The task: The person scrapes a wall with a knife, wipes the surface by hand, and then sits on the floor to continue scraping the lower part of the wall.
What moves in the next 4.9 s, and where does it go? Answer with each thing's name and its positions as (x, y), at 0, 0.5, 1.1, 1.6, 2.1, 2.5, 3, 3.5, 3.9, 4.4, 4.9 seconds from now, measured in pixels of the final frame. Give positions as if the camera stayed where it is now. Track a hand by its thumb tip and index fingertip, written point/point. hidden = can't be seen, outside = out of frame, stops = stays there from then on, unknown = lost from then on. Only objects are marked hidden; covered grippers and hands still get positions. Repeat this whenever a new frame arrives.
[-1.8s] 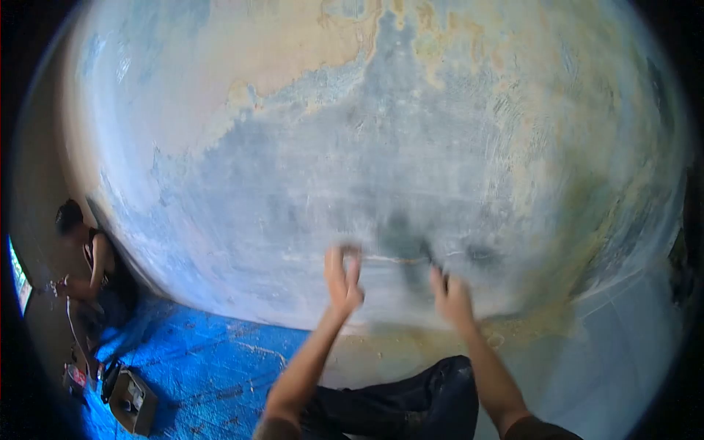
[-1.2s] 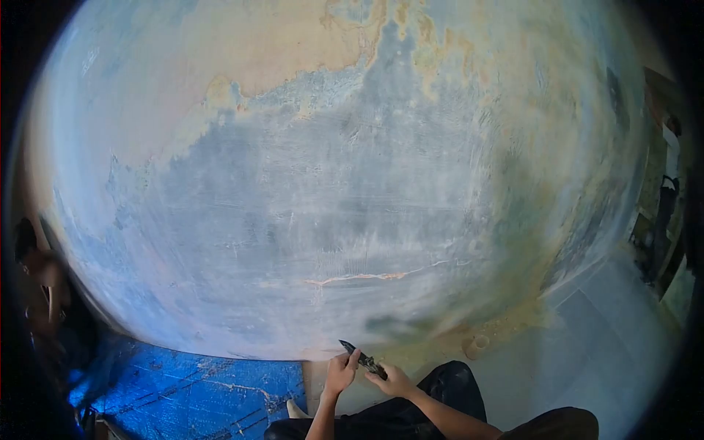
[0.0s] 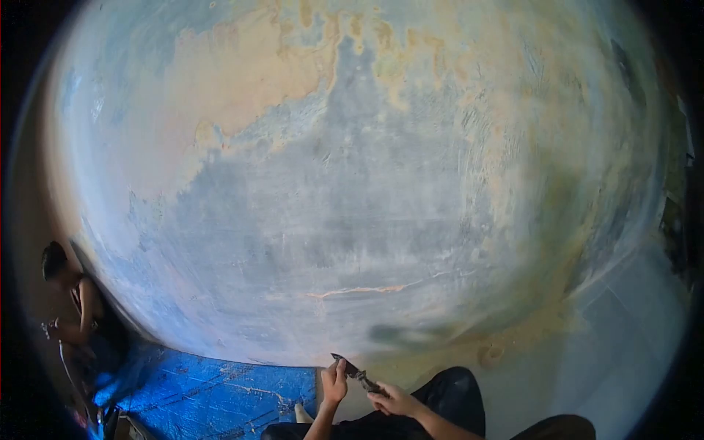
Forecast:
black folding knife: (360, 376) (400, 355) (364, 147) (348, 135) (349, 131) (351, 133) (351, 118) (372, 108) (373, 102) (374, 97) (372, 91)
left hand: (341, 360)/(346, 373) (384, 335)/(381, 355) (312, 95)/(287, 72) (330, 106)/(291, 62) (328, 103)/(293, 62) (319, 100)/(293, 64) (316, 98)/(294, 63) (335, 108)/(290, 63) (337, 96)/(281, 57) (342, 99)/(277, 56) unknown
right hand: (368, 395)/(374, 399) (406, 376)/(407, 381) (364, 168)/(376, 192) (346, 154)/(352, 173) (343, 150)/(352, 172) (345, 150)/(351, 175) (348, 133)/(353, 156) (375, 118)/(403, 146) (377, 113)/(400, 134) (377, 109)/(404, 132) (374, 103)/(403, 127)

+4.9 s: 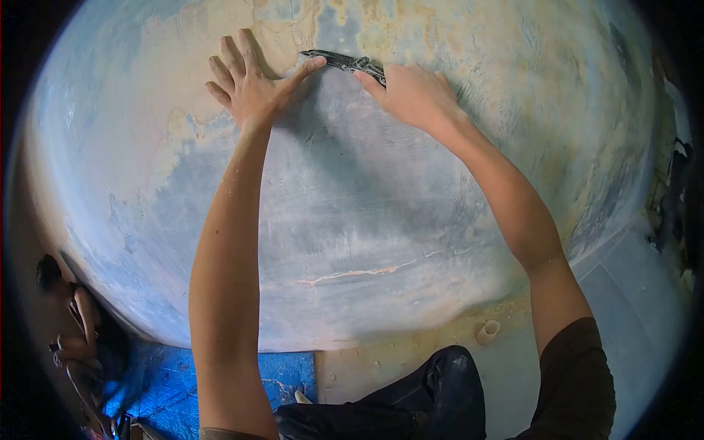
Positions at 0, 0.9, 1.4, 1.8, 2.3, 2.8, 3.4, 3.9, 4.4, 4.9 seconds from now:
right hand: (360, 77)/(392, 103) (359, 78)/(389, 101) (359, 77)/(388, 92) (358, 78)/(388, 97) (355, 70)/(384, 94) (359, 85)/(393, 109) (354, 84)/(384, 108) (347, 75)/(377, 97) stops

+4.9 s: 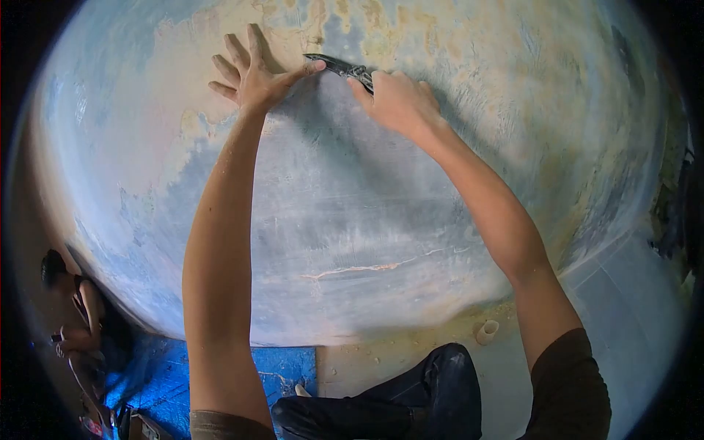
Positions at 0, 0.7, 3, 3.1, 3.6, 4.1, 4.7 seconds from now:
black folding knife: (354, 71) (355, 54) hidden (388, 77) (361, 61) (361, 61) (357, 49)
right hand: (354, 84)/(380, 103) (354, 66)/(381, 88) (378, 80)/(397, 91) (372, 80)/(395, 88) (359, 72)/(385, 91) (358, 72)/(388, 92) (354, 61)/(387, 82)

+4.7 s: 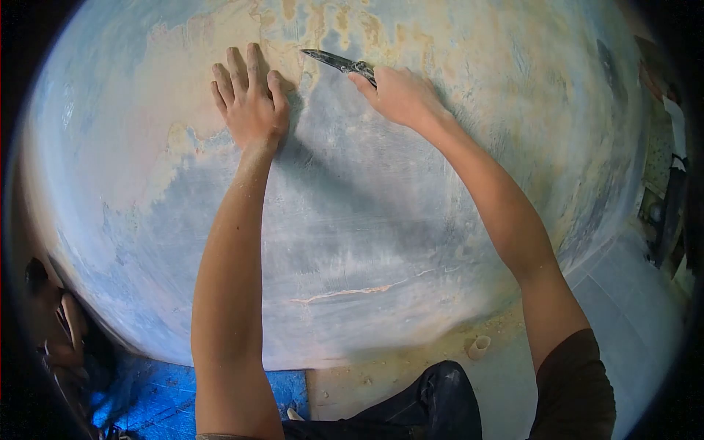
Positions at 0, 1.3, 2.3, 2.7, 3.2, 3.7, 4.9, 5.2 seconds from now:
black folding knife: (355, 67) (357, 44) (361, 50) (358, 38) (360, 34) (359, 42) (361, 34) (360, 24)
right hand: (352, 79)/(384, 102) (352, 56)/(385, 74) (353, 57)/(384, 80) (356, 49)/(383, 73) (353, 48)/(382, 74) (351, 50)/(380, 78) (351, 41)/(380, 72) (350, 34)/(379, 66)

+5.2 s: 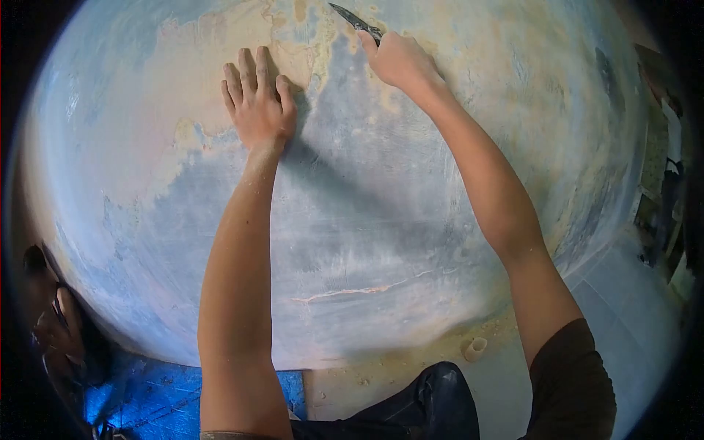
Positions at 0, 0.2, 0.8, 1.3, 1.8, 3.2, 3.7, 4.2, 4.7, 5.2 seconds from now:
black folding knife: (370, 30) (372, 43) (366, 37) (369, 48) (367, 46) (387, 38) (389, 51) (388, 57) (390, 60) (387, 49)
right hand: (359, 39)/(386, 71) (362, 46)/(388, 77) (358, 46)/(385, 77) (360, 55)/(388, 87) (361, 51)/(387, 80) (378, 45)/(404, 77) (381, 59)/(405, 93) (381, 69)/(405, 99) (384, 66)/(410, 96) (381, 59)/(410, 88)

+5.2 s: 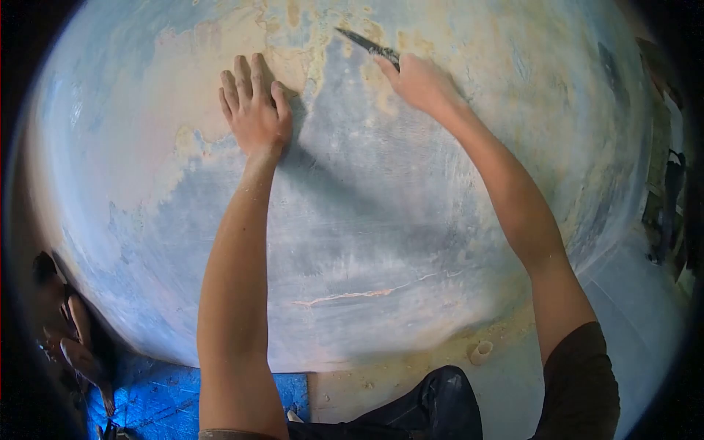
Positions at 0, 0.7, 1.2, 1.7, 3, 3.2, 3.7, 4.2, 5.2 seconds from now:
black folding knife: (382, 51) (382, 51) (381, 44) (377, 52) (365, 377) stops
left hand: (275, 83)/(256, 53) (273, 81)/(255, 51) (275, 83)/(257, 53) (275, 83)/(258, 53) (350, 364)/(346, 373) (351, 366)/(346, 375) (356, 371)/(348, 376) (344, 367)/(342, 374) (341, 367)/(339, 371)
right hand: (375, 61)/(406, 89) (373, 57)/(402, 88) (374, 56)/(397, 86) (367, 62)/(399, 94) (363, 387)/(367, 384) (364, 390)/(368, 384) stops

